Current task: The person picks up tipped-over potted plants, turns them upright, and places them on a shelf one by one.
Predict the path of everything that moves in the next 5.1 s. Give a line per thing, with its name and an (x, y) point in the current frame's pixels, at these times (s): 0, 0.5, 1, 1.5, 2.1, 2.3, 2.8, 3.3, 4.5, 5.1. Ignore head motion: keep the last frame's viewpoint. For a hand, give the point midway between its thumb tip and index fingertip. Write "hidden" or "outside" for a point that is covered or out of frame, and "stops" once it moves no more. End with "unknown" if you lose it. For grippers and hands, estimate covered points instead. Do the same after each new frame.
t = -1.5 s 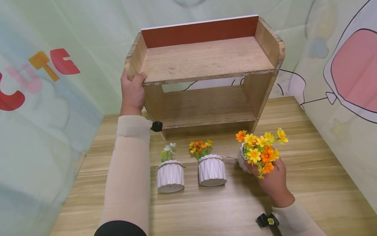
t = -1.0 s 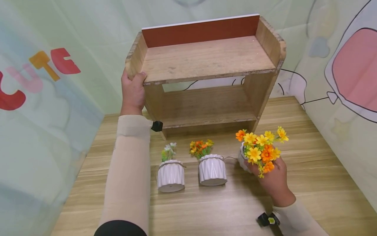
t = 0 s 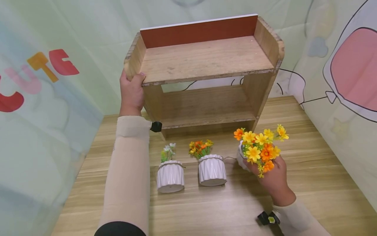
white pot with yellow and orange flowers: (254, 155) (253, 153) (253, 152) (254, 150) (255, 149) (255, 149) (256, 146) (256, 145) (259, 140) (258, 139)
right hand: (242, 152) (241, 150) (242, 149) (242, 148) (244, 145) (243, 146) (244, 144) (244, 142) (247, 137) (247, 136)

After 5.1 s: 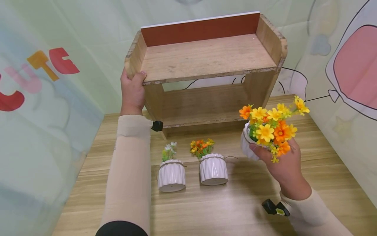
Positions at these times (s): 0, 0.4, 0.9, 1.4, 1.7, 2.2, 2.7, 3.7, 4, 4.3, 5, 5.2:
white pot with yellow and orange flowers: (260, 138) (260, 137) (261, 135) (260, 133) (261, 133) (259, 131) (258, 131) (256, 126) (256, 125) (255, 124) (252, 122) (251, 121)
right hand: (249, 135) (250, 134) (250, 131) (249, 131) (249, 130) (248, 128) (247, 128) (245, 123) (245, 122) (244, 122) (242, 120) (241, 119)

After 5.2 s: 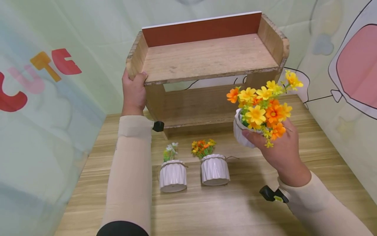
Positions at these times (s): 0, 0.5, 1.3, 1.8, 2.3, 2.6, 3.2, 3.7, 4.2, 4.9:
white pot with yellow and orange flowers: (253, 121) (251, 120) (249, 116) (249, 115) (250, 112) (250, 109) (250, 106) (251, 103) (251, 101) (250, 98)
right hand: (242, 120) (241, 118) (239, 115) (239, 113) (240, 111) (240, 109) (241, 105) (242, 103) (242, 101) (240, 99)

